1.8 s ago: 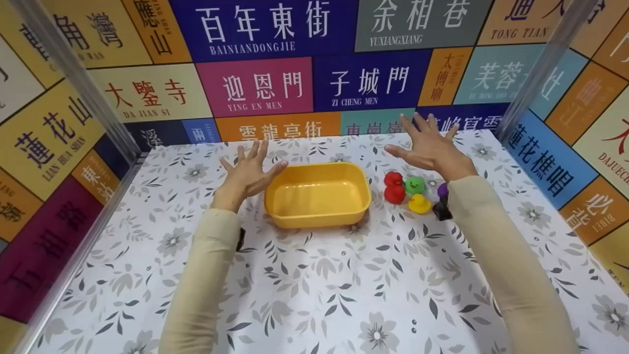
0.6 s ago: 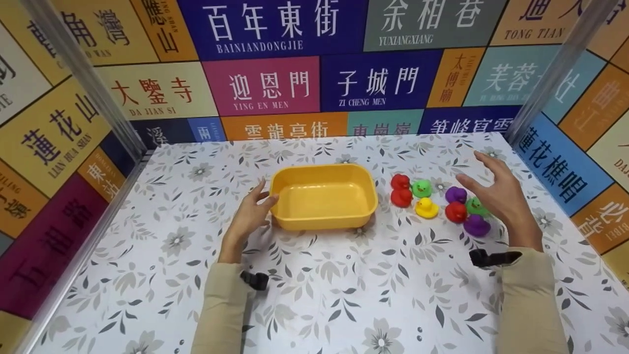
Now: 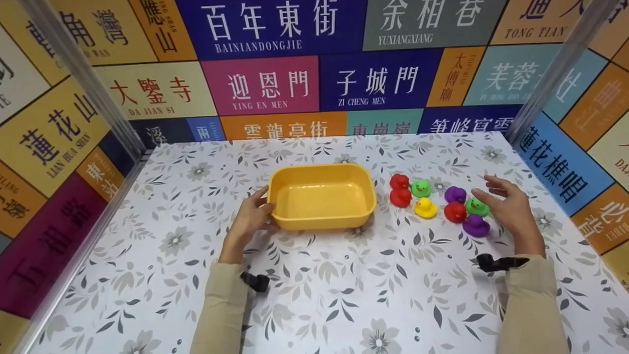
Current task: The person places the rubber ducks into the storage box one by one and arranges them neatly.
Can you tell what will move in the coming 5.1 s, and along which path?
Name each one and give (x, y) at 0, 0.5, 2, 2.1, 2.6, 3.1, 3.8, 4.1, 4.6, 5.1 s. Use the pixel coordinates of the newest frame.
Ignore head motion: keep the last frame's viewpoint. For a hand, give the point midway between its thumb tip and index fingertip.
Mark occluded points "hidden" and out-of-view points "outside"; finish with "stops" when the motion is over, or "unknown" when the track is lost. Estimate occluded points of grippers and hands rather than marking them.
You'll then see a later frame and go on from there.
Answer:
green rubber duck: (477, 206) (476, 206) (475, 186) (472, 186) (447, 183) (420, 184) (384, 178) (373, 176) (344, 180) (317, 182)
right hand: (483, 177) (485, 190) (477, 177) (474, 176) (453, 172) (426, 171) (390, 170) (378, 168) (350, 174) (322, 177)

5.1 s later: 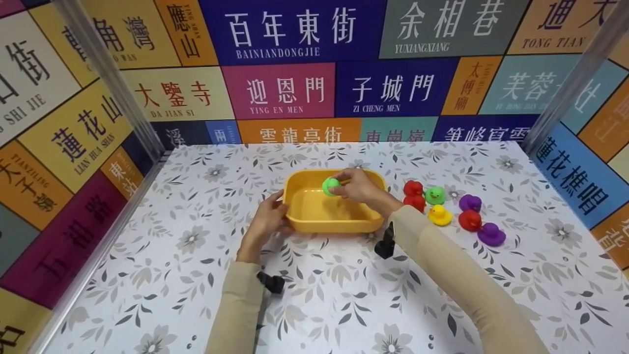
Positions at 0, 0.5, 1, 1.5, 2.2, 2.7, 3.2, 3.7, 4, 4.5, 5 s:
green rubber duck: (331, 186) (315, 188) (309, 193) stops
right hand: (336, 181) (321, 183) (313, 187) (310, 188) (342, 170) (382, 164) (417, 159) (427, 168) (425, 173) (420, 180) (421, 173)

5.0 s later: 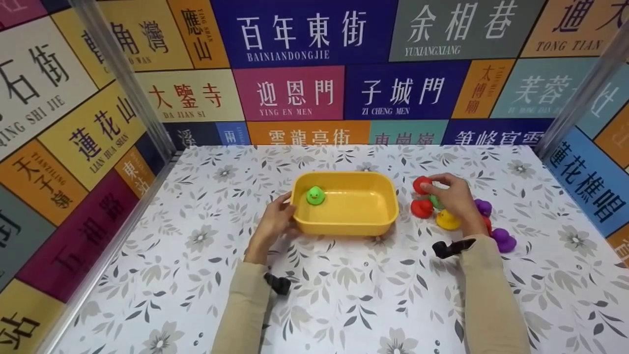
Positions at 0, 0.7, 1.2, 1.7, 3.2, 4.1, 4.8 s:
red rubber duck: (423, 185) (410, 170) (387, 173) (363, 178) (333, 195) stops
right hand: (430, 176) (417, 160) (392, 164) (364, 173) (337, 187) (379, 176) (453, 169)

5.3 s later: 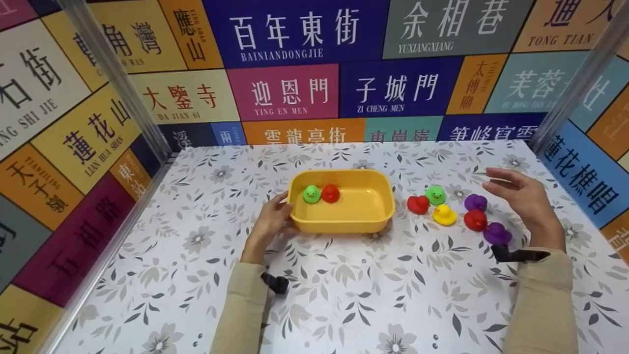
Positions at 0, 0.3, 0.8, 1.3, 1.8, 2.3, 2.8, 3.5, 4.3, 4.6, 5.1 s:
purple rubber duck: (476, 203) (476, 203) (475, 202) (476, 201) (477, 185) (468, 170) (443, 168) (403, 170) (361, 178) (351, 186) (348, 191)
right hand: (489, 172) (486, 185) (483, 193) (482, 194) (483, 176) (472, 163) (449, 160) (408, 161) (364, 171) (355, 180) (352, 185)

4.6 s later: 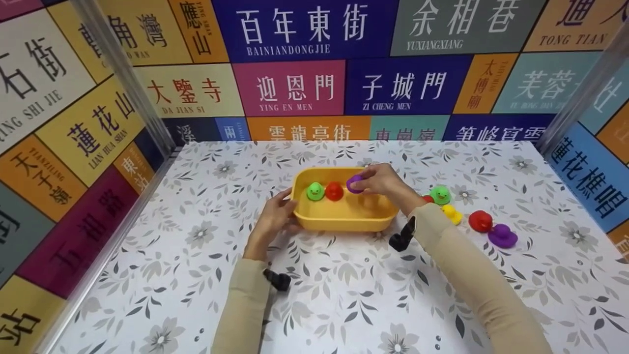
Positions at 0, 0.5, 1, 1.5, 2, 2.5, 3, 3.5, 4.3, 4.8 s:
green rubber duck: (440, 195) (440, 195) (440, 195) (440, 195) (440, 195) (440, 195) (440, 195) (440, 195) (440, 193) (435, 177)
right hand: (360, 178) (356, 183) (357, 185) (376, 169) (422, 159) (451, 164) (448, 179) (446, 186) (447, 184) (441, 169)

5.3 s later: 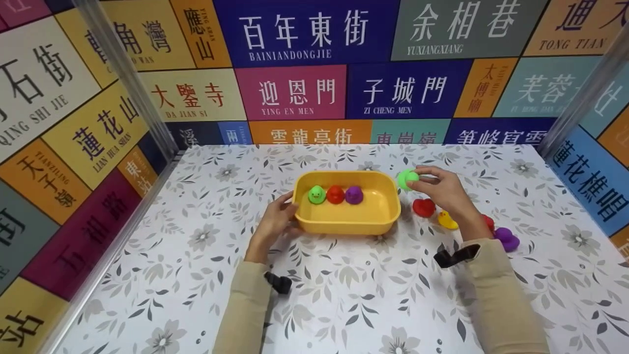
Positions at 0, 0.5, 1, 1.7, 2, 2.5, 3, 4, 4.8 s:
green rubber duck: (407, 180) (381, 189) (372, 192) stops
red rubber duck: (424, 207) (424, 207) (424, 207) (424, 207) (424, 207) (424, 207) (424, 207) (424, 207) (427, 193)
right hand: (415, 171) (387, 184) (379, 186) (378, 187) (385, 181) (423, 177) (436, 187) (433, 200) (433, 187)

